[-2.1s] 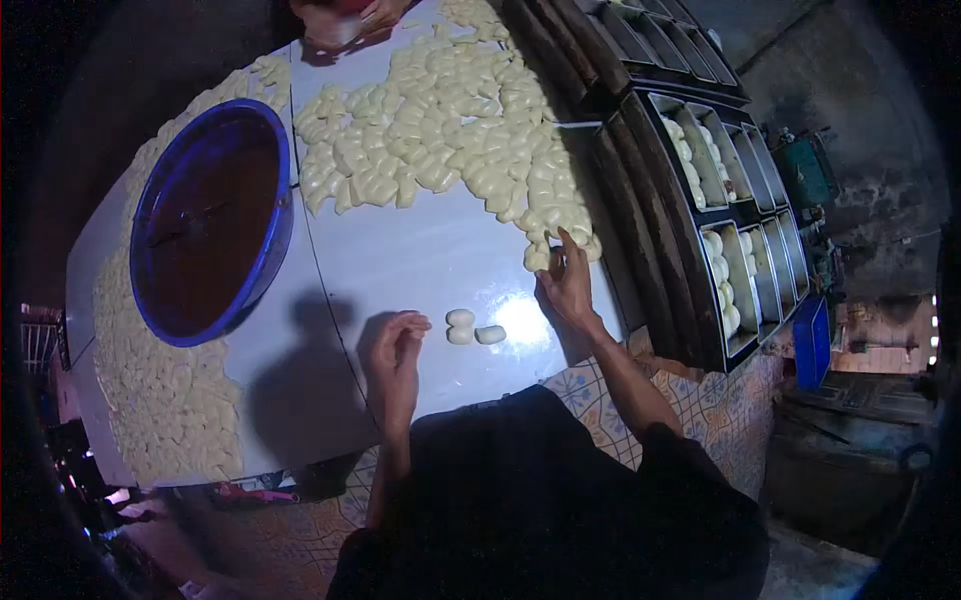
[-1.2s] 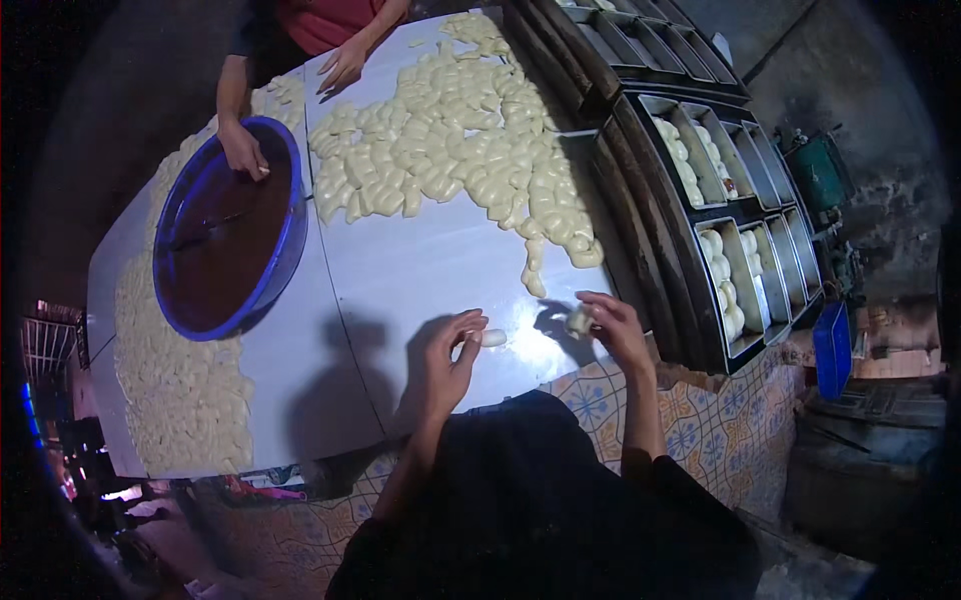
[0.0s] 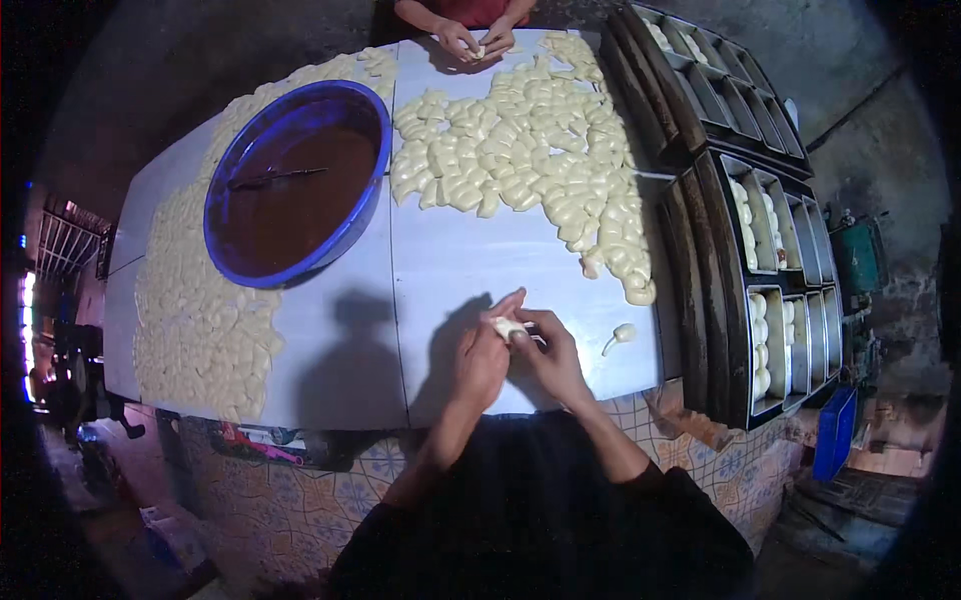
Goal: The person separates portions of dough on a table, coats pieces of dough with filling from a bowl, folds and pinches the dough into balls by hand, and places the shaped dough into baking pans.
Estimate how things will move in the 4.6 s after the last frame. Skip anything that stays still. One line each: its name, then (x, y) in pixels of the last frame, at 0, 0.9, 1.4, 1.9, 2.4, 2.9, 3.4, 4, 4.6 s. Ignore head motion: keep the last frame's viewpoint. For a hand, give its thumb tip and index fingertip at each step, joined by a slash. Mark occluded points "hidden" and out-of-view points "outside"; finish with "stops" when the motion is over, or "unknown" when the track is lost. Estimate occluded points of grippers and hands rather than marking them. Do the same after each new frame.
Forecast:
pale dough piece: (508, 327) (347, 189) (459, 281) (523, 335) (528, 396) (535, 341) hidden hidden hidden
small dough piece: (623, 333) (623, 333) (623, 333) (623, 333) (623, 333) (623, 333) (564, 338) (491, 322) (340, 215)
left hand: (492, 313)/(514, 292) (306, 163)/(347, 167) (404, 245)/(445, 245) (514, 337)/(516, 320) (528, 373)/(523, 340) (459, 333)/(458, 326) (511, 351)/(516, 332) (436, 322)/(480, 306) (323, 182)/(350, 224)
right hand: (516, 333)/(516, 314) (507, 318)/(510, 259) (478, 283)/(463, 274) (529, 325)/(528, 313) (526, 390)/(511, 367) (552, 345)/(538, 319) (568, 342)/(567, 327) (468, 351)/(459, 306) (471, 312)/(476, 266)

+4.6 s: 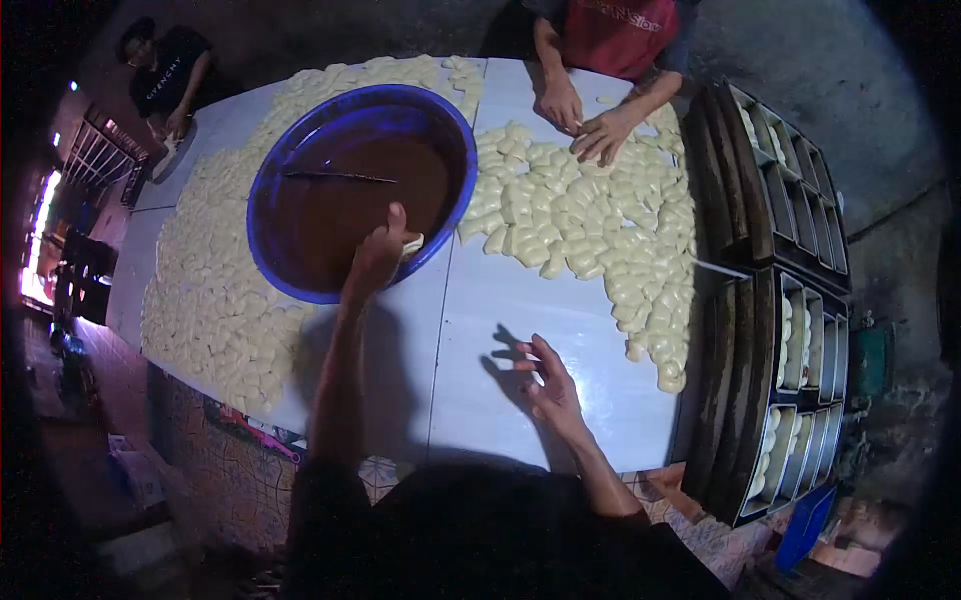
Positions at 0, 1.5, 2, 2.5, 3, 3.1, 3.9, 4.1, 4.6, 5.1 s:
group of shaped dough balls: (558, 408) (558, 408) (558, 408) (540, 388) (792, 481) (787, 464) (780, 480) (780, 480) hidden hidden
pale dough piece: hidden (571, 405) (571, 405) (688, 449) (789, 479) (786, 462) hidden hidden hidden hidden
small dough piece: (410, 244) (558, 438) (593, 406) (604, 398) stops
pale dough piece: hidden hidden hidden hidden hidden hidden (676, 395) (673, 439) (497, 421) (543, 417)
pale dough piece: hidden hidden hidden hidden hidden hidden hidden hidden (613, 374) (549, 342)
left hand: (400, 204)/(414, 250) (562, 430)/(561, 430) (548, 422)/(543, 384) (484, 377)/(493, 377) (539, 376)/(543, 373) (551, 376)/(554, 371) (527, 391)/(527, 380) (568, 429)/(576, 402) (470, 379)/(507, 376) (528, 414)/(515, 378)
right hand: (526, 381)/(536, 331) (572, 440)/(568, 430) (590, 415)/(602, 384) (529, 390)/(537, 372) (780, 480)/(803, 450) (781, 457)/(797, 443) (669, 392)/(675, 383) (644, 448)/(657, 436) (638, 419)/(636, 398) (540, 400)/(541, 382)

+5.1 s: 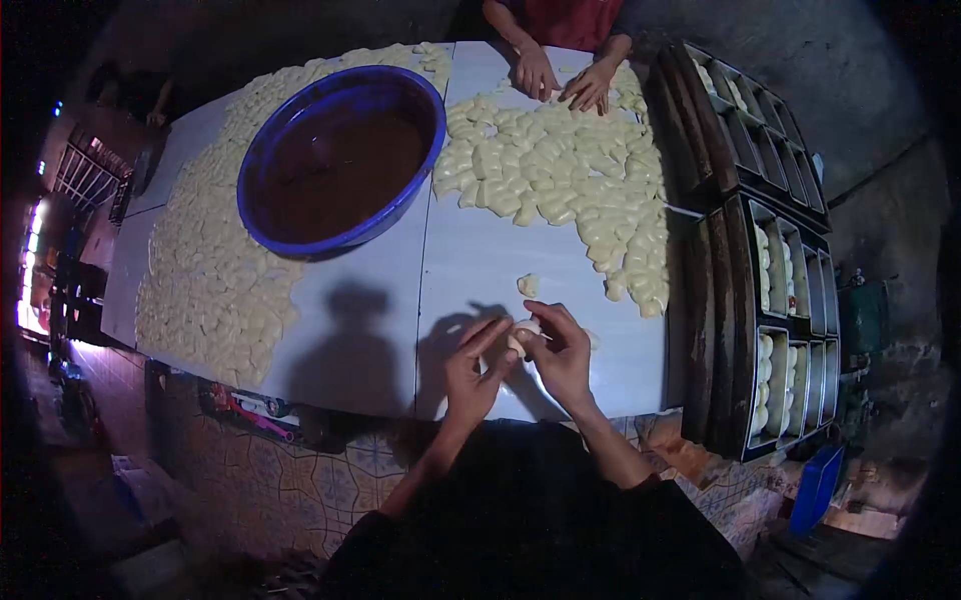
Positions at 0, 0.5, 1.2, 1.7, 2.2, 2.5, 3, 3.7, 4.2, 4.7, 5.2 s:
pale dough piece: (522, 334) (518, 293) (487, 266) (547, 334) (567, 403) (591, 324) stops
pale dough piece: (527, 285) (527, 285) (527, 285) (527, 285) (527, 285) (527, 285) (516, 286) (499, 341) (500, 346) (319, 213) (466, 297)
left hand: (510, 343)/(495, 308) (406, 288)/(498, 273) (404, 213)/(469, 235) (533, 336)/(534, 324) (561, 383)/(556, 357) (528, 371)/(527, 356) (498, 374)/(499, 359) (497, 342)/(493, 326) (487, 343)/(498, 334) (369, 157)/(359, 178) (426, 263)/(467, 273)
right hand: (521, 328)/(521, 311) (504, 320)/(498, 274) (508, 280)/(492, 272) (553, 322)/(549, 313) (568, 381)/(554, 357) (600, 320)/(592, 307) (510, 291)/(509, 273) (504, 343)/(496, 312) (494, 345)/(477, 316) (483, 321)/(484, 264) (486, 306)/(477, 299)

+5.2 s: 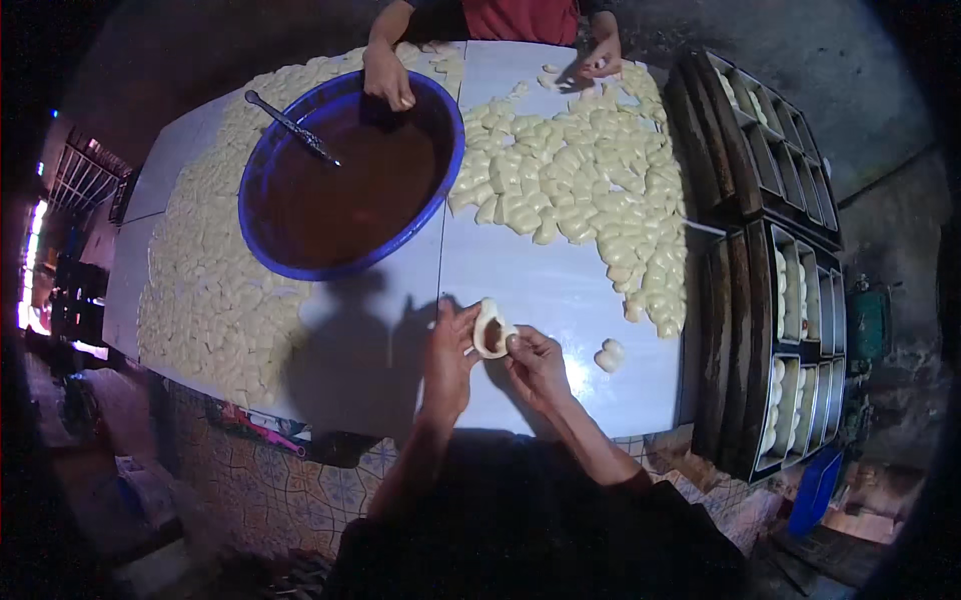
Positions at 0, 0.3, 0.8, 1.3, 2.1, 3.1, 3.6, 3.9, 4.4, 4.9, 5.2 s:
pale dough piece: (491, 331) (529, 366) (571, 415) (622, 379) stops
pale dough piece: hidden hidden hidden (635, 307) (533, 358) (494, 308) (529, 362) (537, 388) (618, 360) stops
left hand: (449, 297)/(489, 302) (519, 373)/(520, 349) (572, 405)/(573, 372) (531, 369)/(530, 342) (531, 371)/(530, 365) (443, 278)/(466, 269) (527, 368)/(529, 361) (555, 382)/(550, 364) (539, 377)/(537, 342) (491, 366)/(496, 347) (497, 366)/(502, 351)
right hand: (509, 337)/(498, 327) (530, 376)/(526, 353) (574, 400)/(581, 369) (621, 374)/(643, 345) (545, 351)/(532, 334) (514, 314)/(505, 294) (539, 370)/(536, 358) (564, 381)/(574, 346) (631, 368)/(650, 341) (622, 376)/(639, 348) (614, 376)/(649, 338)

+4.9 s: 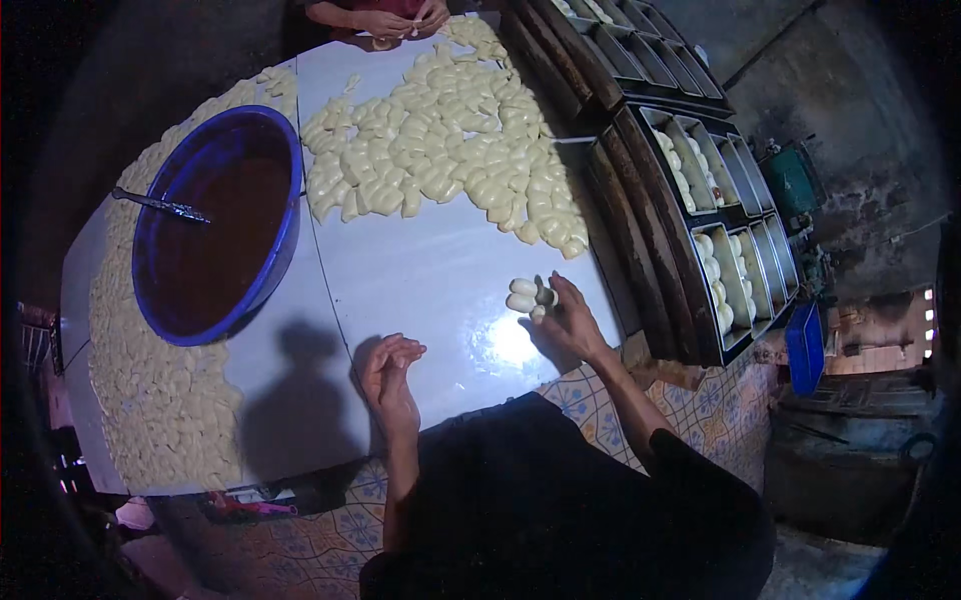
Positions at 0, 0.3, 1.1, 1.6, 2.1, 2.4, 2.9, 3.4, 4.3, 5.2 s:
small dough piece: (520, 303) (520, 303) (741, 270) hidden hidden hidden hidden hidden hidden hidden
pale dough piece: (522, 286) (522, 286) (740, 261) hidden hidden hidden hidden hidden hidden hidden
pale dough piece: (538, 313) (538, 306) (767, 287) hidden hidden hidden hidden hidden hidden hidden
pale dough piece: (545, 297) (540, 291) (703, 271) hidden hidden hidden hidden hidden hidden hidden
pale dough piece: hidden hidden hidden hidden (570, 243) (484, 321) (422, 347) (261, 277) (436, 347) (478, 307)
left hand: (399, 352)/(398, 332) (405, 350)/(406, 334) (434, 321)/(440, 321) (430, 322)/(435, 318) (437, 344)/(440, 338) (447, 346)/(448, 325) (384, 348)/(403, 321) (250, 207)/(263, 242) (436, 346)/(436, 343) (393, 331)/(392, 323)
right hand: (545, 310)/(550, 276) (536, 313)/(555, 263) (735, 277)/(740, 246) (763, 237)/(785, 214) (561, 247)/(576, 237) (484, 330)/(486, 306) (407, 356)/(389, 318) (411, 317)/(402, 264) (440, 348)/(428, 332) (521, 236)/(528, 222)

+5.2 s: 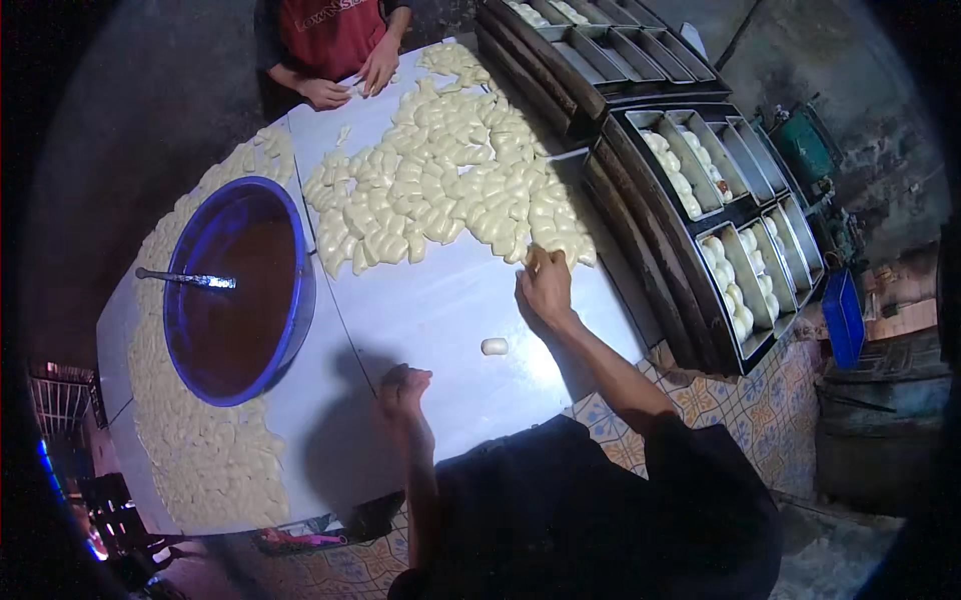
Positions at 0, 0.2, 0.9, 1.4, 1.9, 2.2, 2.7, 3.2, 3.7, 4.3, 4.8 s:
pale dough piece: (535, 258) (541, 291) (469, 357) (451, 391) (360, 330) (318, 298) (438, 371) (482, 399) (502, 343) (494, 348) (494, 348)
pale dough piece: hidden hidden hidden hidden hidden hidden hidden hidden (521, 250) (508, 313) (566, 322)
left hand: (414, 374)/(413, 366) (429, 376)/(430, 370) (435, 386)/(432, 356) (430, 394)/(436, 381) (256, 269)/(281, 284) (275, 283)/(316, 284) (441, 383)/(427, 361) (471, 393)/(454, 383) (449, 359)/(461, 348) (437, 376)/(436, 363) (463, 402)/(472, 406)
right hand: (533, 265)/(538, 250) (539, 291)/(542, 280) (463, 368)/(461, 338) (424, 409)/(405, 384) (440, 342)/(423, 312) (446, 329)/(429, 311) (453, 374)/(439, 366) (472, 386)/(460, 362) (519, 322)/(503, 311) (498, 324)/(503, 313) (591, 306)/(584, 293)

